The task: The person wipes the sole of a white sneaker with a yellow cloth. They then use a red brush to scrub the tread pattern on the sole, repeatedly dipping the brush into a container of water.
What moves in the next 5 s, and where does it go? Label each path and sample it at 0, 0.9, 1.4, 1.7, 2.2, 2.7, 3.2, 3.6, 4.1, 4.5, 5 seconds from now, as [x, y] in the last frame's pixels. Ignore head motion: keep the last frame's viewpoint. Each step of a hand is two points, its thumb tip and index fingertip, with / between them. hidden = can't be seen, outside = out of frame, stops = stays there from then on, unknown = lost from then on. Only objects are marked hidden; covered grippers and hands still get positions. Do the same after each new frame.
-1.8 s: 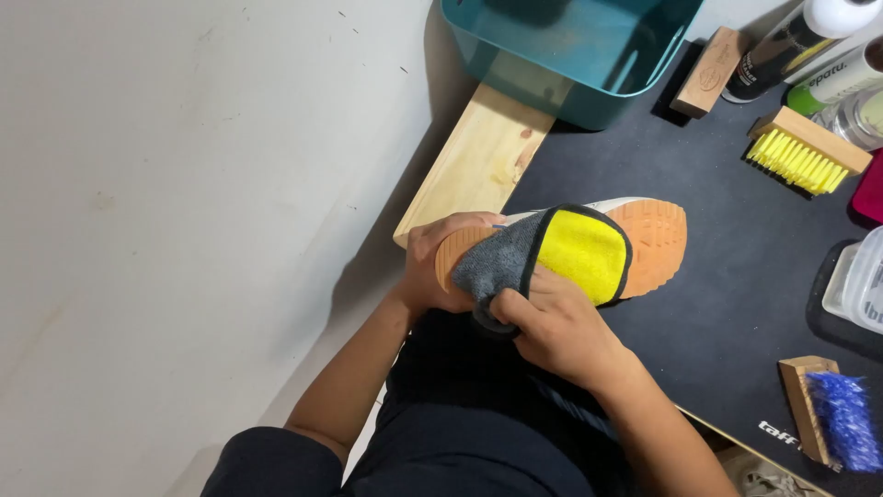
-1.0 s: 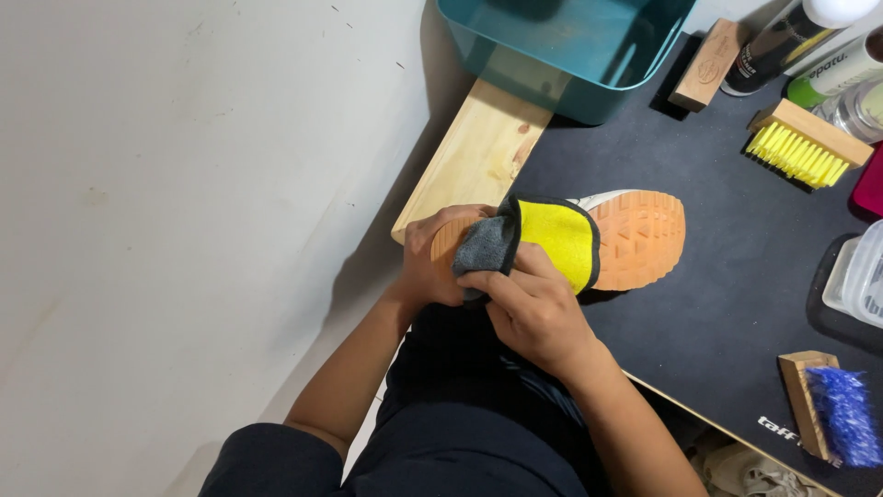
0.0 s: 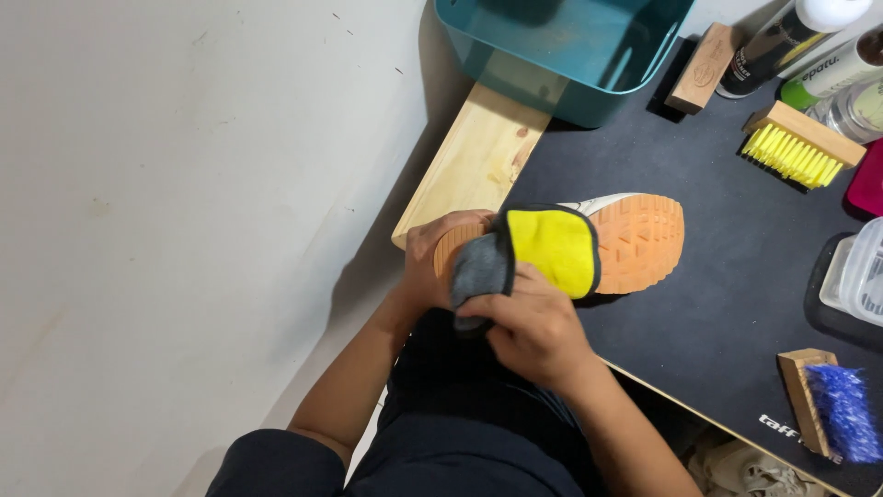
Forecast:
white sneaker with orange sole: [600, 243] [557, 252] [620, 252] [653, 274] [631, 294] [649, 302] [637, 336] [652, 348] [631, 300] [619, 300] [706, 241]
yellow and grey cloth: [527, 260] [594, 288] [591, 306] [606, 331] [650, 331] [621, 383] [658, 360] outside [614, 365] [576, 373] [658, 384]
left hand: [498, 303]/[484, 222] [512, 303]/[493, 237] [550, 322]/[545, 253] [578, 333]/[586, 273] [590, 375]/[583, 294] [579, 367]/[613, 317] [587, 394]/[595, 332] [578, 376]/[594, 338] [574, 363]/[572, 304] [554, 355]/[544, 303] [636, 276]/[613, 219]
right hand: [489, 307]/[465, 311] [630, 284]/[623, 285] [598, 359]/[583, 343] [598, 368]/[596, 355] [648, 331]/[644, 336] [609, 382]/[600, 380] [686, 334]/[685, 328] outside [614, 338]/[619, 340] [577, 353]/[592, 358] [654, 364]/[666, 367]

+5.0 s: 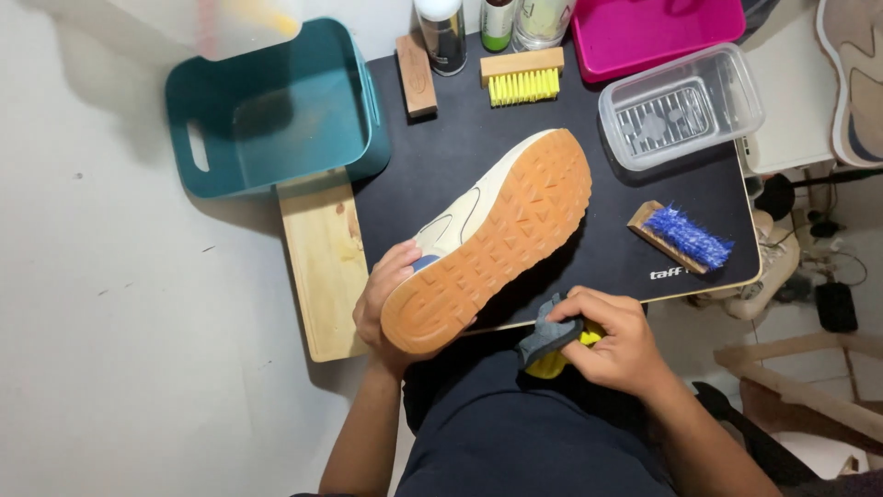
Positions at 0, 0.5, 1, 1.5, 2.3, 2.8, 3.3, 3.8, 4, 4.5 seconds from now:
white sneaker with orange sole: [488, 239] [516, 188] [522, 183] [536, 179] [543, 175] [536, 184] [514, 202] [516, 204] [517, 208] [511, 202]
yellow and grey cloth: [555, 341] [557, 263] [559, 268] [566, 269] [573, 263] [567, 269] [550, 277] [550, 280] [553, 284] [548, 279]
left hand: [455, 304]/[414, 270] [489, 266]/[465, 241] [488, 239]/[482, 204] [512, 214]/[484, 190] [507, 140]/[466, 159] [507, 241]/[486, 187] [478, 298]/[446, 226] [479, 296]/[490, 270] [487, 298]/[489, 266] [502, 286]/[476, 256]
right hand: [545, 326]/[551, 324] [559, 234]/[576, 164] [560, 239]/[577, 172] [567, 237]/[579, 174] [572, 231]/[583, 173] [580, 227]/[587, 186] [574, 230]/[583, 188] [577, 230]/[591, 193] [580, 229]/[590, 192] [573, 228]/[593, 180]

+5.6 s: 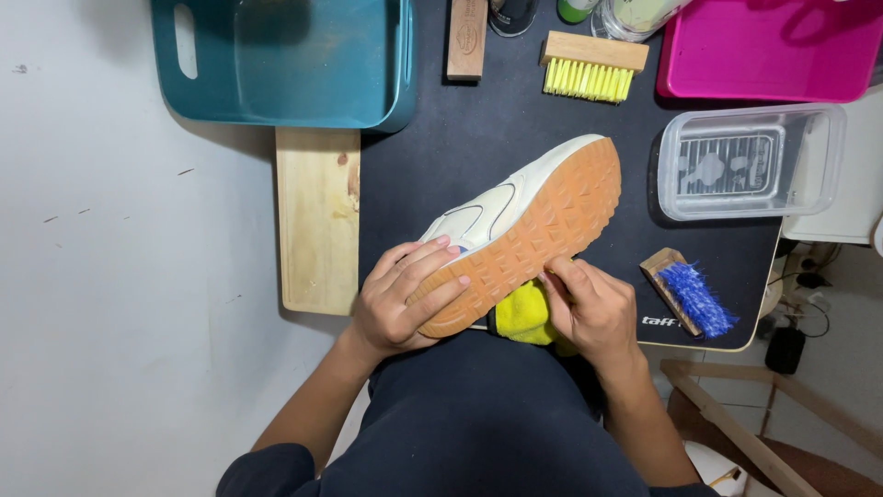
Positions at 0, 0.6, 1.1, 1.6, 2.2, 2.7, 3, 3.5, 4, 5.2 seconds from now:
white sneaker with orange sole: [519, 232] [514, 233] [512, 229] [514, 228] [518, 226] [492, 260] [497, 262] [480, 253] [493, 216] [476, 226]
yellow and grey cloth: [524, 315] [525, 312] [508, 318] [512, 310] [516, 312] [520, 329] [522, 325] [521, 327] [525, 296] [499, 307]
left hand: [473, 311]/[470, 286] [468, 311]/[449, 256] [466, 310]/[448, 255] [472, 303]/[445, 246] [481, 305]/[452, 240] [378, 262]/[386, 213] [393, 222]/[412, 204] [378, 268]/[375, 210] [454, 305]/[416, 233] [437, 313]/[417, 244]
right hand: [544, 270]/[544, 268] [539, 298]/[581, 258] [519, 303]/[508, 260] [550, 282]/[582, 223] [551, 271]/[591, 218] [575, 282]/[694, 233] [580, 279]/[612, 248] [546, 307]/[620, 218] [554, 275]/[613, 227] [525, 274]/[493, 224]

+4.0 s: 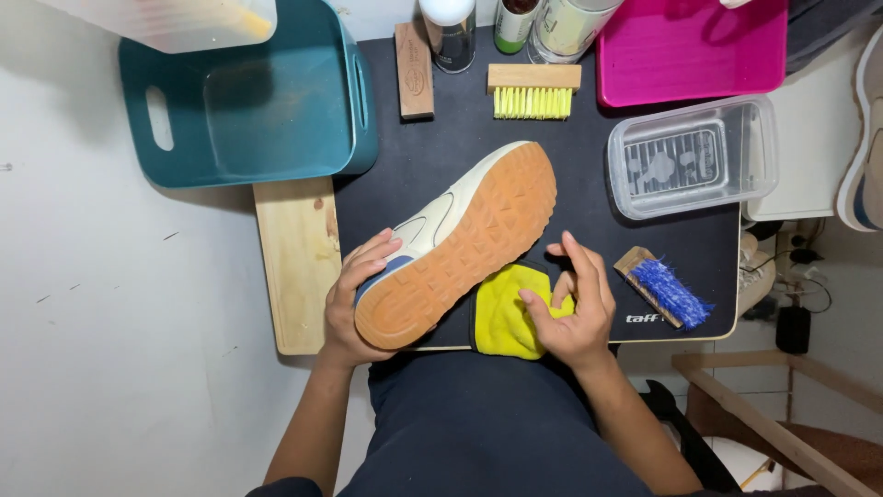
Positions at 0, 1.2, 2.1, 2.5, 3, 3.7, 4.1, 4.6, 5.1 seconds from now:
white sneaker with orange sole: [458, 242] [442, 253] [440, 254] [441, 254] [431, 269] [463, 248] [446, 271] [436, 293] [418, 318]
yellow and grey cloth: [513, 312] [491, 325] [490, 310] [508, 316] [555, 356] [300, 298] [309, 287] stops
wooden brush with blue bristles: [664, 289] [664, 289] [664, 289] [664, 289] [664, 289] [664, 289] [664, 293] [665, 286] [427, 164]
left hand: [433, 330]/[388, 267] [417, 341]/[389, 277] [409, 342]/[383, 275] [416, 343]/[382, 275] [408, 352]/[358, 288] [398, 338]/[384, 320] [415, 359]/[374, 286] [402, 375]/[365, 308] [398, 391]/[357, 320]
right hand: [527, 290]/[575, 237] [499, 292]/[459, 250] [470, 336]/[392, 336] [525, 281]/[499, 212] [556, 390]/[630, 374] [214, 370]/[221, 378] [634, 317]/[672, 297] [638, 325]/[667, 284] [432, 200]/[412, 175]

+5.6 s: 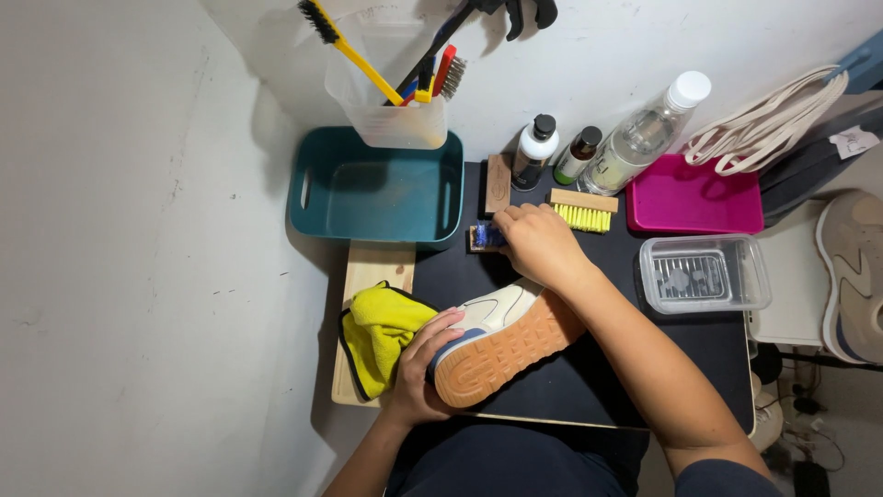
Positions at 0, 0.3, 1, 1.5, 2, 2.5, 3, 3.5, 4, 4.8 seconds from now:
white sneaker with orange sole: [505, 341] [503, 338] [510, 334] [513, 332] [526, 314] [540, 320] [538, 318] [539, 319] [541, 312] [554, 305]
red-handled wire brush: [444, 76] [444, 76] [441, 72] [606, 95] [674, 241] [718, 278] [714, 278] [717, 277] [738, 282] [570, 364]
left hand: [482, 402]/[461, 332] [478, 398]/[460, 331] [477, 408]/[456, 333] [480, 389]/[460, 329] [492, 386]/[470, 323] [506, 388]/[485, 323] [505, 388]/[481, 322] [504, 388]/[482, 320] [522, 377]/[484, 312] [527, 357]/[496, 319]
right hand: [518, 244]/[508, 234] [471, 224]/[480, 209] [460, 68]/[464, 67] [660, 73]/[657, 56] [675, 249]/[672, 229] [715, 282]/[693, 272] [705, 278]/[692, 268] [714, 279]/[696, 267] [738, 281]/[737, 285] [549, 346]/[569, 369]

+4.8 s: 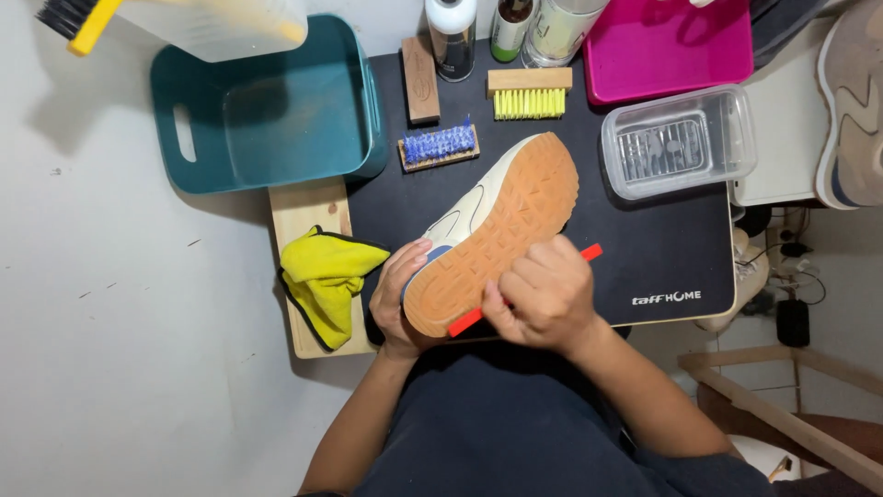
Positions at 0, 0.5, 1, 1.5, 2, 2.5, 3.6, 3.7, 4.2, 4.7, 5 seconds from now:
red-handled wire brush: [517, 294] [567, 236] [553, 266] [491, 306] [537, 254] [548, 240] [538, 238] [510, 265] [498, 279] [543, 229] [496, 272]
left hand: [464, 298]/[425, 261] [449, 291]/[422, 261] [447, 286]/[423, 256] [449, 292]/[425, 260] [454, 297]/[428, 262] [452, 298]/[429, 261] [450, 302]/[431, 264] stops
right hand: [484, 284]/[513, 303] [545, 215]/[569, 250] [535, 243]/[554, 280] [462, 290]/[491, 318] [514, 232]/[539, 268] [527, 219]/[552, 254] [514, 221]/[541, 259] [479, 246]/[508, 280] [465, 263]/[494, 295] [523, 208]/[547, 246] [465, 254]/[495, 288]

